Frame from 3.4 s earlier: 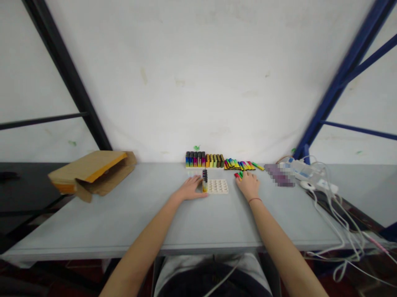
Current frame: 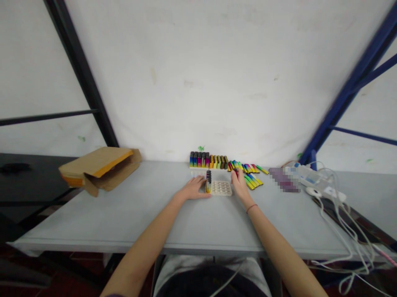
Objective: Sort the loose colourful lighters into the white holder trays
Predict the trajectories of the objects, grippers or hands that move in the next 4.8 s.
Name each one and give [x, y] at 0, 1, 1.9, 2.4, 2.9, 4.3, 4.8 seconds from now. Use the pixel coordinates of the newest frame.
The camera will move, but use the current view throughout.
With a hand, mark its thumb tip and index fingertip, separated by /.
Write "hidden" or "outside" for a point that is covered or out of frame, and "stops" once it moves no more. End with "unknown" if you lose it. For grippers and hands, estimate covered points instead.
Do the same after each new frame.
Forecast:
red and yellow lighter: [237, 174] [213, 177] stops
green and yellow lighter: [249, 183] [243, 178] [242, 178] [241, 178] [240, 177] [230, 175] [217, 179]
right hand: [232, 171]/[230, 174] [246, 179]/[246, 179] unknown

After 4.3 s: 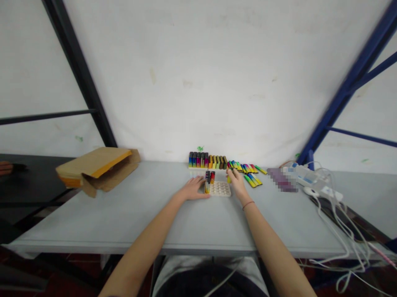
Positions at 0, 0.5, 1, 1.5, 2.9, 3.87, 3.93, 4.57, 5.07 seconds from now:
green and yellow lighter: [230, 176] [216, 180] [213, 180] [213, 179] [213, 179] [213, 179] [213, 179] [213, 179] hidden
green and yellow lighter: [250, 181] [250, 181] [250, 181] [247, 177] [235, 178] hidden hidden [214, 182] [213, 183]
right hand: [227, 170]/[228, 173] [217, 179]/[218, 173] [216, 181]/[212, 176] [247, 181]/[249, 179] [237, 171]/[234, 183] unknown

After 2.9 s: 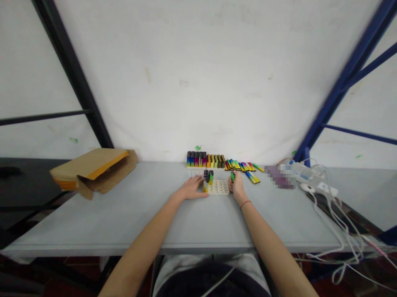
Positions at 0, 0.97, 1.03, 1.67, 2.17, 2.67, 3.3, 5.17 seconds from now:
green and yellow lighter: [233, 177] hidden hidden [212, 181] stops
blue and yellow lighter: [251, 177] [251, 177] [251, 177] [251, 177] [251, 177] [242, 178] [237, 171] hidden

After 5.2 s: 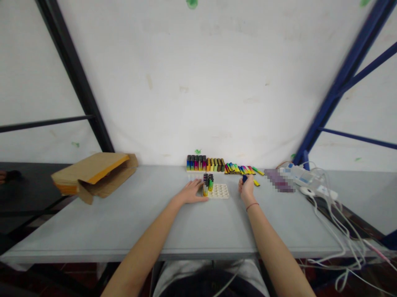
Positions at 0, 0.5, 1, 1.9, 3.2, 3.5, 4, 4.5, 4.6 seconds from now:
blue and yellow lighter: hidden [222, 180] [213, 187] stops
silver and yellow lighter: [256, 182] [256, 182] [256, 182] [245, 182] [246, 179] [249, 178] [249, 178] [223, 188] [217, 188]

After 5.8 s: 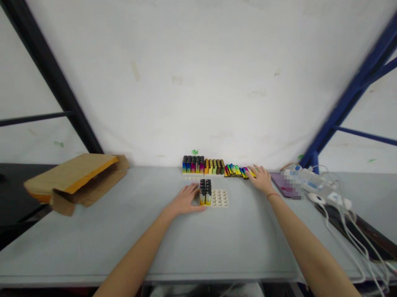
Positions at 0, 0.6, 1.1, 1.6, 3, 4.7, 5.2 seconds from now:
bunch of colourful lighters: [251, 172] [252, 174] [253, 192] [237, 191] [245, 210] stops
green and yellow lighter: hidden hidden hidden hidden [238, 186] hidden [219, 184]
blue and yellow lighter: hidden [245, 174] [243, 189] [228, 188] [228, 188] hidden hidden
right hand: [247, 172]/[247, 168] [247, 177]/[245, 170] [244, 195]/[245, 186] [240, 185]/[242, 179] [239, 179]/[238, 190] unknown

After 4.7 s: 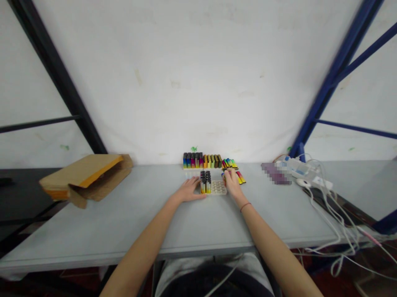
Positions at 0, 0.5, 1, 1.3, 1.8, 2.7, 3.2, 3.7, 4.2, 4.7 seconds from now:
blue and yellow lighter: hidden hidden hidden hidden [225, 176] [228, 173] [230, 175] [233, 177] [232, 178] hidden

